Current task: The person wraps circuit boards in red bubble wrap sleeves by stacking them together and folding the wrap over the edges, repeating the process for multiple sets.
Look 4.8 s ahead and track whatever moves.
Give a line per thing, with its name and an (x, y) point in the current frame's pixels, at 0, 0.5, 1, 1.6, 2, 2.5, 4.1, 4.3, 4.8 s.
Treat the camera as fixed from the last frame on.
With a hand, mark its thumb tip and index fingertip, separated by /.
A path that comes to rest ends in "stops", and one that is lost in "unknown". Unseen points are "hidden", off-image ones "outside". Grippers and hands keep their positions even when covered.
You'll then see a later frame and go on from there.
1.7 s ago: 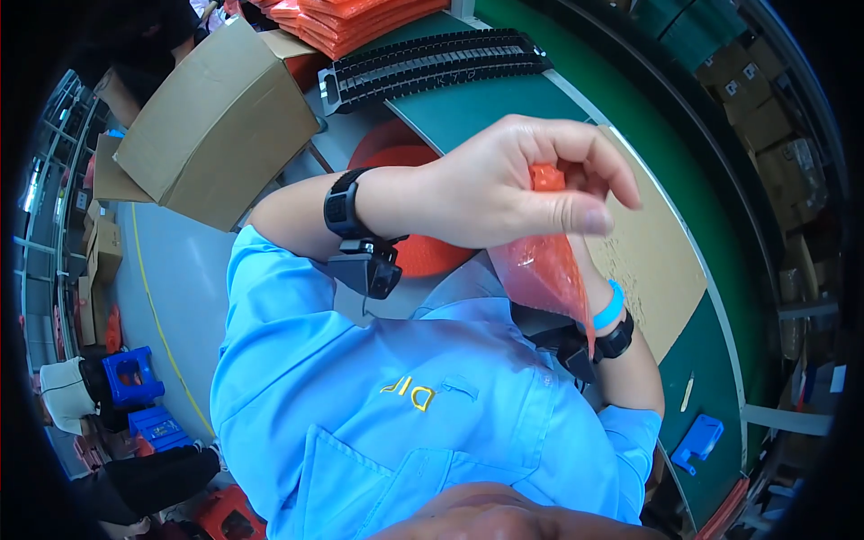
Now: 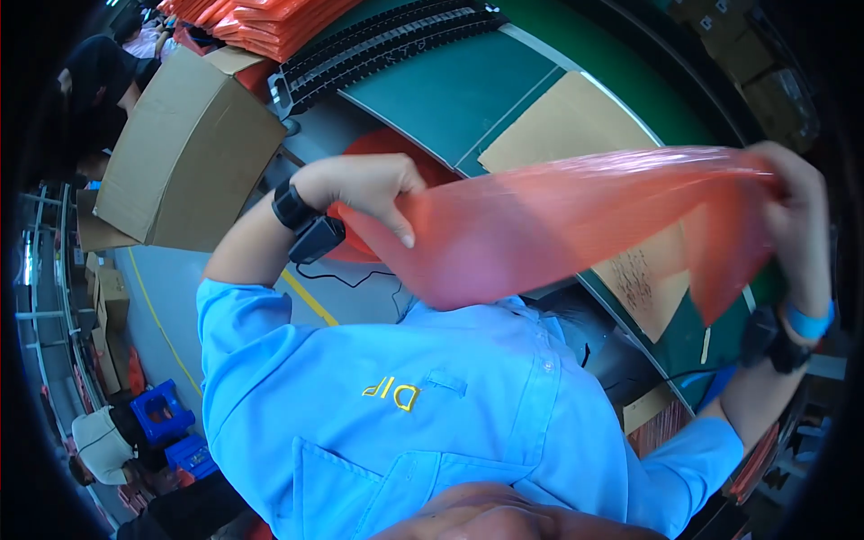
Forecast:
long red bubble wrap strip: (567, 216) (539, 180) (518, 145) (547, 232) (546, 238) (427, 143) (389, 116) (425, 175) (571, 200)
left hand: (411, 248)/(423, 229) (335, 192)/(333, 191) (288, 221)/(276, 226) (422, 239)/(415, 192) (397, 216)/(390, 208) (223, 236)/(222, 234) (145, 217)/(140, 213) (194, 259)/(192, 255) (481, 201)/(481, 173)
right hand: (742, 179)/(739, 159) (785, 166)/(788, 165) (777, 180)/(778, 169) (626, 193)/(617, 142) (664, 196)/(667, 182) (741, 120)/(744, 119) (730, 111)/(728, 94) (703, 150)/(705, 140) (677, 219)/(677, 207)

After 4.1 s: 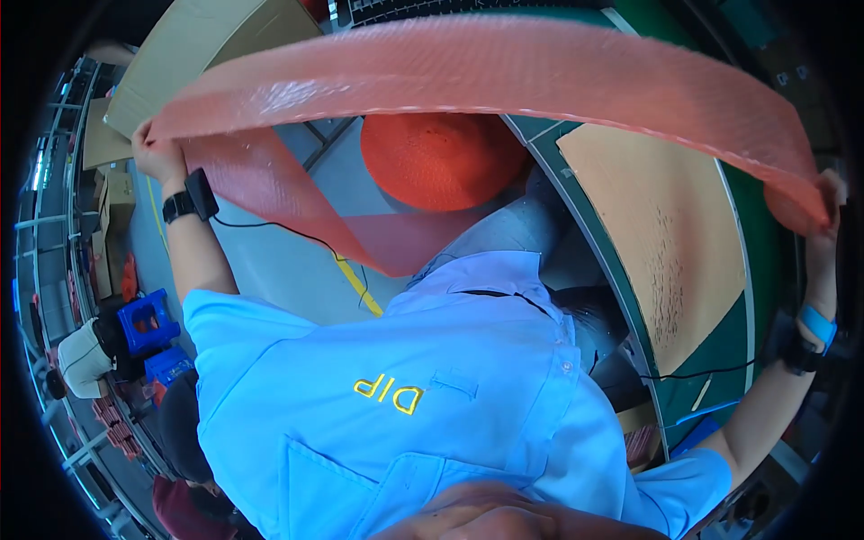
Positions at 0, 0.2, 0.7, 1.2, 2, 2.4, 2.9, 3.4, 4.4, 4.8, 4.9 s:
long red bubble wrap strip: (486, 67) (500, 145) (642, 224) (714, 232) (659, 183) (653, 213) (646, 184) (625, 164) (643, 203) stops
left hand: (160, 123)/(155, 118) (208, 171)/(206, 167) (552, 193)/(561, 163) (581, 278)/(606, 224) (505, 111)/(510, 100) (521, 150)/(530, 117) (526, 149)/(537, 115) (505, 249)/(517, 242) (675, 189)/(696, 184) (660, 187)/(690, 189) (659, 190)/(690, 190)
right hand: (809, 206)/(815, 191) (775, 229)/(782, 223) (726, 281)/(731, 270) (821, 239)/(828, 251) (714, 272)/(723, 260) (563, 298)/(559, 282) (589, 307)/(585, 303) (634, 212)/(654, 186) (649, 201)/(660, 199) (649, 206)/(653, 197) (650, 209)/(654, 199)

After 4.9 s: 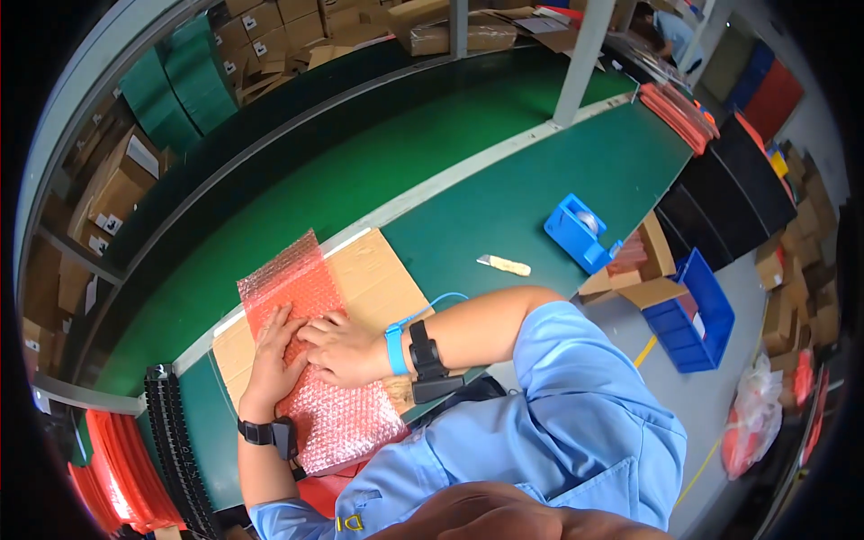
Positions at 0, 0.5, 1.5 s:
left hand: (307, 355)/(301, 319) (309, 347)/(300, 313) (292, 359)/(284, 326)
right hand: (321, 373)/(315, 361) (323, 364)/(316, 352) (326, 353)/(332, 343)

